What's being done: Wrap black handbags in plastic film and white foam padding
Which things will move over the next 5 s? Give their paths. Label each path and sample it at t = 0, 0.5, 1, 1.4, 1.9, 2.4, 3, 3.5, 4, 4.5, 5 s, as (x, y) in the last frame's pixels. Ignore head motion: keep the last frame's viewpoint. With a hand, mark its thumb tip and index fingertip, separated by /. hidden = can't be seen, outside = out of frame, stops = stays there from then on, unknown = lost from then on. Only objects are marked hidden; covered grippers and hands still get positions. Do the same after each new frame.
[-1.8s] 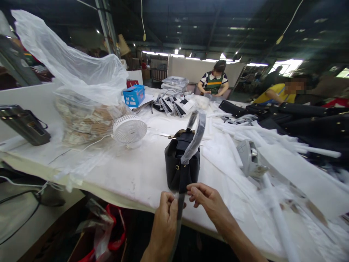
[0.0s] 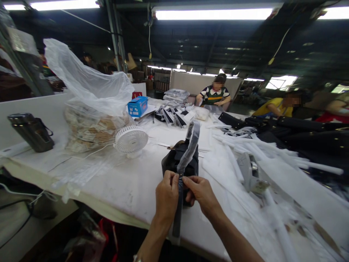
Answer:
clear plastic strap sleeve: (178, 211) (176, 208) (178, 206) (183, 212) (181, 202) (180, 210) (180, 183) (180, 184) (180, 185) (181, 194) (179, 211)
left hand: (175, 174)/(176, 179) (178, 182)/(176, 187) (177, 187)/(182, 186) (180, 189)/(182, 184) (179, 225)/(187, 221) (186, 181)/(186, 191) (185, 185)/(182, 190) unknown
right hand: (183, 176)/(182, 183) (179, 175)/(181, 183) (180, 177)/(181, 186) (180, 176)/(183, 184) (182, 175)/(184, 183) (182, 176)/(184, 185) (279, 178)/(272, 180) unknown

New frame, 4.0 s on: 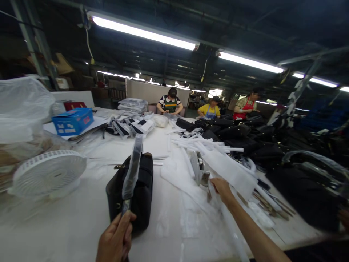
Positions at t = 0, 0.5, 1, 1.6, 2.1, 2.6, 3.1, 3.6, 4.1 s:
black handbag: (131, 191) (128, 192) (126, 192) (127, 191) (123, 193) (127, 194) (128, 190) (130, 191) (129, 193)
clear plastic strap sleeve: (125, 213) (130, 222) (130, 245) (139, 257) (139, 259) (148, 253) (144, 253) (135, 245) (136, 236)
left hand: (132, 210)/(132, 218) (131, 213)/(131, 229) (122, 213)/(131, 226) (125, 216)/(136, 227) (125, 215)/(139, 224) (120, 218)/(141, 221) (126, 221)/(127, 229) (128, 220)/(132, 214) (136, 230)/(136, 236)
right hand: (209, 175)/(212, 183) (124, 215)/(132, 219) (127, 212)/(135, 214) (135, 212)/(141, 211) (141, 214)/(134, 217) (134, 210)/(139, 217) (131, 214)/(139, 218) (134, 215)/(134, 218) (124, 207)/(135, 214)

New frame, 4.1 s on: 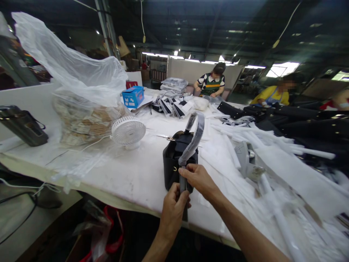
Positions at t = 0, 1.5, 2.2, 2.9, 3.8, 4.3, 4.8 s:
black handbag: (181, 160) (161, 171) (166, 176) (169, 177) (170, 167) (169, 171) (165, 171)
clear plastic strap sleeve: (184, 193) (207, 176) stops
left hand: (188, 189)/(187, 194) (181, 165)/(180, 170) (198, 197)/(191, 199) (145, 218)/(147, 209) (150, 171)/(144, 156) (148, 170)/(146, 158) (161, 186)/(157, 175)
right hand: (178, 169)/(186, 177) (211, 167)/(199, 168) (214, 173)/(205, 164) (208, 189)/(213, 167) (190, 167)/(193, 159) (187, 161)/(197, 145) (170, 182)/(171, 167)

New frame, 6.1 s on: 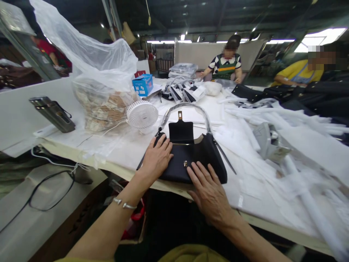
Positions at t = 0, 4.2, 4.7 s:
black handbag: (187, 159) hidden (178, 155)
white foam sheet: (316, 153) outside (191, 123)
right hand: (190, 187)/(187, 168) outside (198, 145)/(186, 136)

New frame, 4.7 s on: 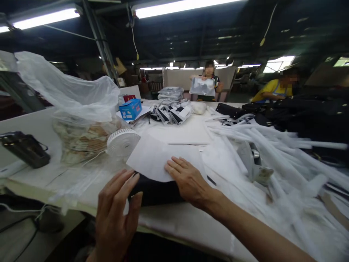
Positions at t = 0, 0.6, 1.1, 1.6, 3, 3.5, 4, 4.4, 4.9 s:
black handbag: (158, 191) (158, 191) (158, 191) (158, 191) (162, 185) stops
white foam sheet: (164, 159) (167, 180) (163, 171) (161, 170) (163, 178) stops
left hand: (140, 191)/(141, 177) (151, 204)/(152, 194) (136, 175)/(137, 169) (134, 172)/(138, 170) (163, 202)/(163, 184) (161, 197)/(162, 181) (159, 204)/(162, 180) (164, 202)/(162, 181) (164, 202)/(161, 182)
right hand: (178, 177)/(165, 168) (166, 220)/(160, 196) (168, 195)/(165, 178) (164, 197)/(162, 170) (165, 215)/(163, 182) (166, 210)/(164, 180) (164, 206)/(163, 179) (165, 208)/(162, 181) (165, 213)/(162, 182)

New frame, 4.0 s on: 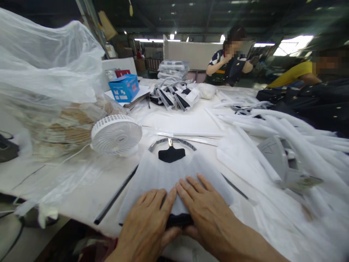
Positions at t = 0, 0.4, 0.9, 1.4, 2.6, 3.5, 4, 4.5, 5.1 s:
black handbag: (174, 189) (173, 189) (174, 191) (174, 194) (177, 195) (176, 198) (177, 197) (176, 194) (177, 192)
left hand: (171, 223)/(176, 191) (182, 226)/(176, 194) (181, 224)/(175, 195) (179, 230)/(175, 200) (178, 237)/(186, 205) (179, 243)/(186, 207) (173, 192)/(174, 196) (173, 178)/(170, 169) (175, 175)/(167, 171)
right hand: (180, 228)/(176, 188) (181, 230)/(175, 190) (181, 235)/(174, 190) (180, 238)/(175, 199) (187, 242)/(181, 200) (183, 197)/(177, 201) (177, 185)/(171, 175) (177, 177)/(179, 166) (178, 171)/(184, 171)

